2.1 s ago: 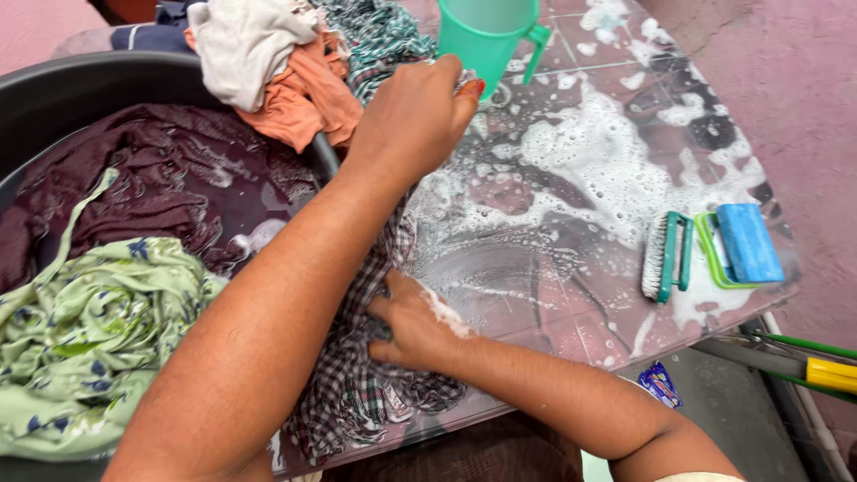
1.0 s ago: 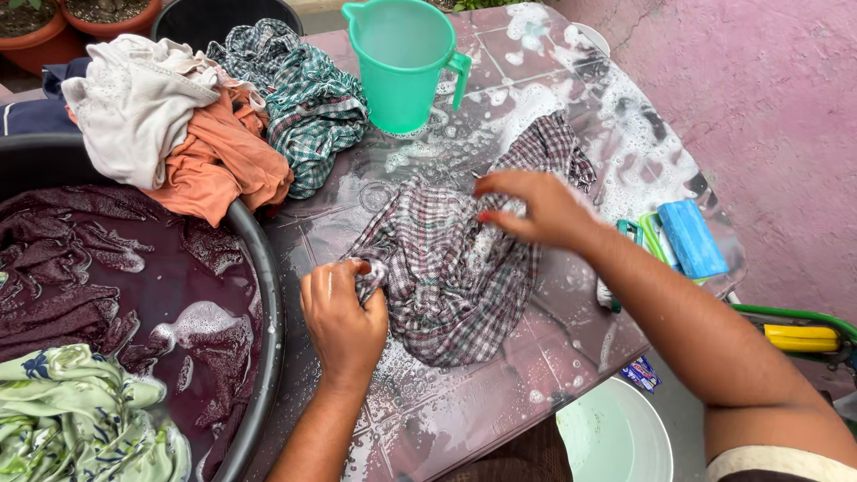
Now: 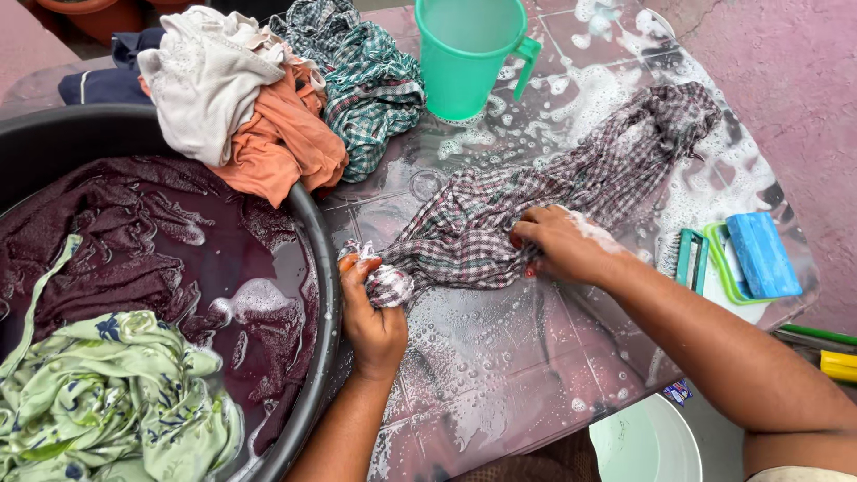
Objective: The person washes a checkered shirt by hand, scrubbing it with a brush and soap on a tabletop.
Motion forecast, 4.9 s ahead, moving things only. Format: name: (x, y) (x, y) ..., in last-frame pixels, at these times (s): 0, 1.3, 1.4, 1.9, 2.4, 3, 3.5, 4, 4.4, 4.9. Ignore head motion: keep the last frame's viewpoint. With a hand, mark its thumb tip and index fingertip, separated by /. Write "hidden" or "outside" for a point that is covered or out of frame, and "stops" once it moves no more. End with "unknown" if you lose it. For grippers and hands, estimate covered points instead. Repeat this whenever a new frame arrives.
maroon and white checkered shirt: (522, 208) (587, 158) (567, 168) (557, 180) (512, 201) (513, 201) (505, 206) (510, 213) (517, 199) (546, 226)
teal scrub brush with white bristles: (684, 260) (684, 260) (684, 260) (688, 236) (566, 204) (622, 173) (601, 168) (595, 155) (640, 170) (652, 217)
left hand: (385, 284)/(370, 259) (510, 216)/(500, 184) (501, 210)/(488, 174) (488, 278)/(469, 236) (432, 342)/(389, 297) (438, 343)/(395, 297) (434, 343)/(394, 296) (440, 345)/(398, 299) (555, 267)/(546, 227) (533, 280)/(525, 253)
right hand: (544, 260)/(524, 237) (526, 220)/(526, 187) (514, 266)/(512, 233) (652, 245)/(687, 223) (570, 259)/(551, 220) (621, 199)/(621, 166) (604, 185)/(622, 151) (591, 171)/(606, 136) (628, 175)/(642, 154) (646, 220)/(659, 204)

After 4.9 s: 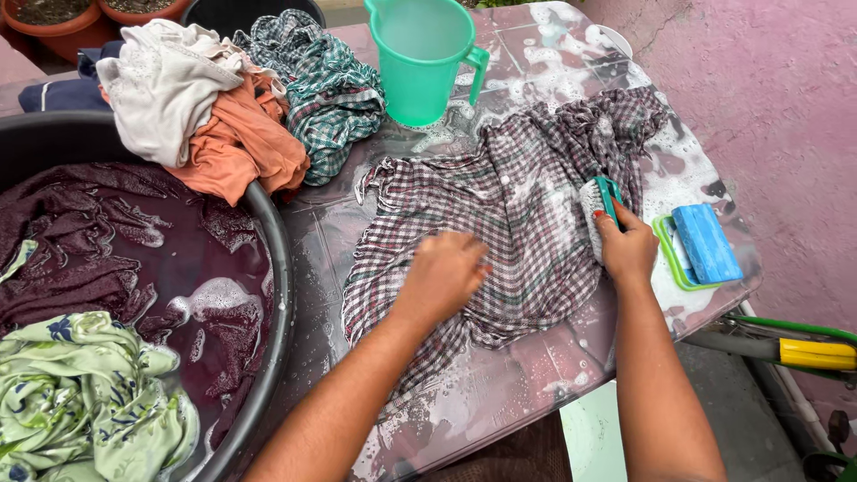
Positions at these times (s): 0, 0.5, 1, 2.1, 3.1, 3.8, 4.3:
maroon and white checkered shirt: (502, 221) (501, 228) (486, 227) (487, 231) (487, 245) (510, 226) (488, 250)
teal scrub brush with white bristles: (601, 212) (390, 281) (388, 282) (583, 159) (560, 155) (410, 235) (577, 158)
left hand: (490, 273)/(483, 248) (395, 320)/(378, 321) (389, 327)/(373, 329) (432, 196)/(392, 169) (373, 316)/(360, 322) (376, 316)/(361, 316) (388, 282)/(357, 264)
right hand: (600, 217)/(614, 202) (420, 302)/(409, 274) (426, 295)/(416, 269) (584, 169)/(584, 153) (554, 172)/(559, 146) (445, 254)/(446, 234) (575, 172)/(586, 154)

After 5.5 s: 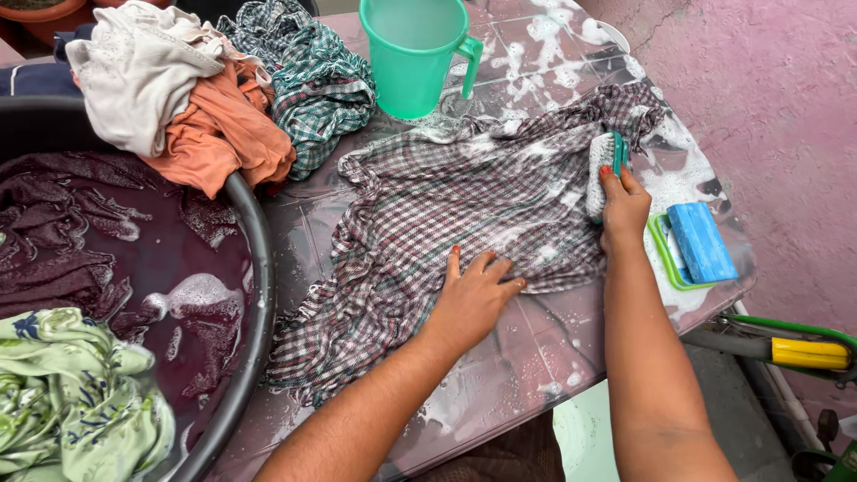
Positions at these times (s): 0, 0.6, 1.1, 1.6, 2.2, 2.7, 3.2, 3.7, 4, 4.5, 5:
maroon and white checkered shirt: (462, 214) (430, 219) (418, 214) (427, 225) (462, 208) (444, 239) (445, 259) (429, 263) (426, 265) (446, 254) (409, 250)
teal scrub brush with white bristles: (608, 169) (493, 186) (474, 181) (407, 204) (578, 172) (585, 207) (540, 188) (531, 164) (473, 198) (643, 254) (626, 269)
left hand: (507, 304)/(522, 282) (349, 328)/(359, 327) (341, 334)/(352, 330) (348, 335)/(356, 333) (454, 205)/(458, 188) (368, 298)/(361, 302) (453, 299)/(428, 287) (409, 314)/(389, 319) (409, 313)/(388, 317) (448, 298)/(420, 254) (377, 279)/(375, 272)
right hand: (604, 171)/(606, 162) (520, 234)/(516, 206) (508, 235)/(496, 207) (452, 245)/(439, 221) (577, 184)/(591, 170) (578, 218)/(592, 204) (535, 219)/(548, 196) (533, 216)/(535, 187) (500, 242)/(486, 221) (623, 267)/(650, 251) (601, 199)/(605, 171)

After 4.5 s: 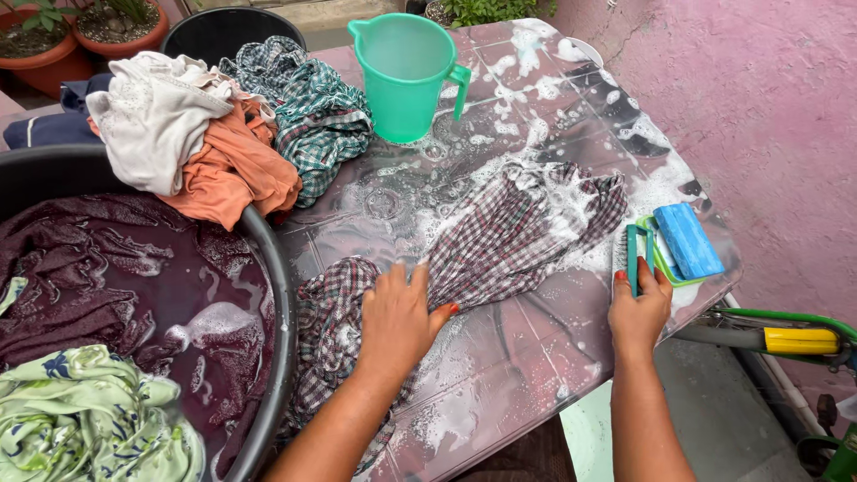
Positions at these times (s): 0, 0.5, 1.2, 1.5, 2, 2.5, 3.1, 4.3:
maroon and white checkered shirt: (449, 268) (413, 267) (394, 279) (401, 261) (430, 265) (437, 259) (431, 272) (427, 284)
teal scrub brush with white bristles: (633, 257) (620, 272) (620, 272) (620, 272) (634, 262) (579, 232) (482, 205) (621, 267)
left hand: (454, 310)/(424, 270) (383, 296)/(382, 290) (365, 301)/(353, 298) (377, 299)/(362, 289) (422, 329)/(411, 314) (446, 284)/(458, 257) (422, 335)/(430, 301) (398, 309)/(404, 287)
right hand: (616, 271)/(640, 255) (591, 208)/(593, 182) (486, 274)/(464, 237) (626, 137)/(639, 111) (612, 272)/(647, 242) (555, 242)/(567, 219) (492, 236)/(480, 206) (430, 435)/(414, 385)

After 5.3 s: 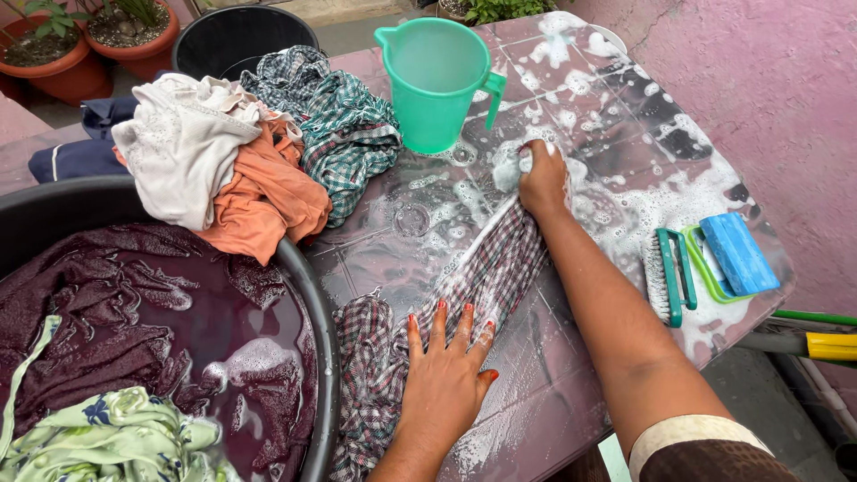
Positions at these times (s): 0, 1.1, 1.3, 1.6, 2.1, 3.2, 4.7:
maroon and white checkered shirt: (469, 295) (468, 294) (462, 302) (465, 297) (470, 301) (486, 298) (486, 281)
left hand: (496, 376)/(490, 330) (515, 387)/(494, 318) (516, 387)/(493, 318) (517, 389)/(494, 319) (521, 385)/(496, 316) (438, 331)/(427, 310) (485, 351)/(463, 305)
right hand: (524, 170)/(526, 153) (526, 216)/(527, 222) (495, 226)/(503, 241) (534, 197)/(541, 217) (522, 216)/(521, 225) (467, 350)/(455, 315) (450, 292)/(464, 288)

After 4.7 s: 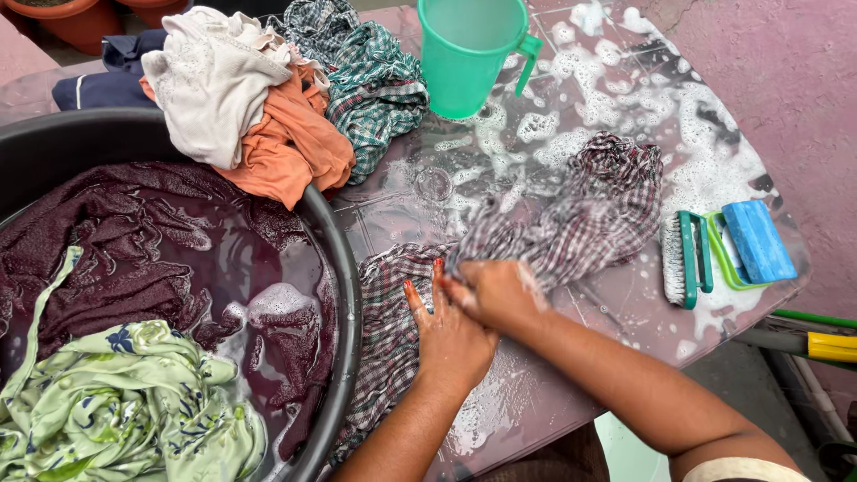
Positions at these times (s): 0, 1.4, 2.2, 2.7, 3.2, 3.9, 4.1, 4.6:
maroon and white checkered shirt: (502, 254) (613, 188) (450, 247) (554, 177) (515, 229) (516, 234) (514, 236) (509, 241)
left hand: (497, 321)/(478, 276) (690, 89)/(694, 43) unknown
right hand: (466, 262)/(478, 261) (603, 224)/(622, 159) (412, 272)/(414, 237) (629, 126)/(626, 91) (606, 124)/(661, 115) (565, 116)/(576, 113) (543, 119)/(564, 136) (550, 160)/(566, 171)

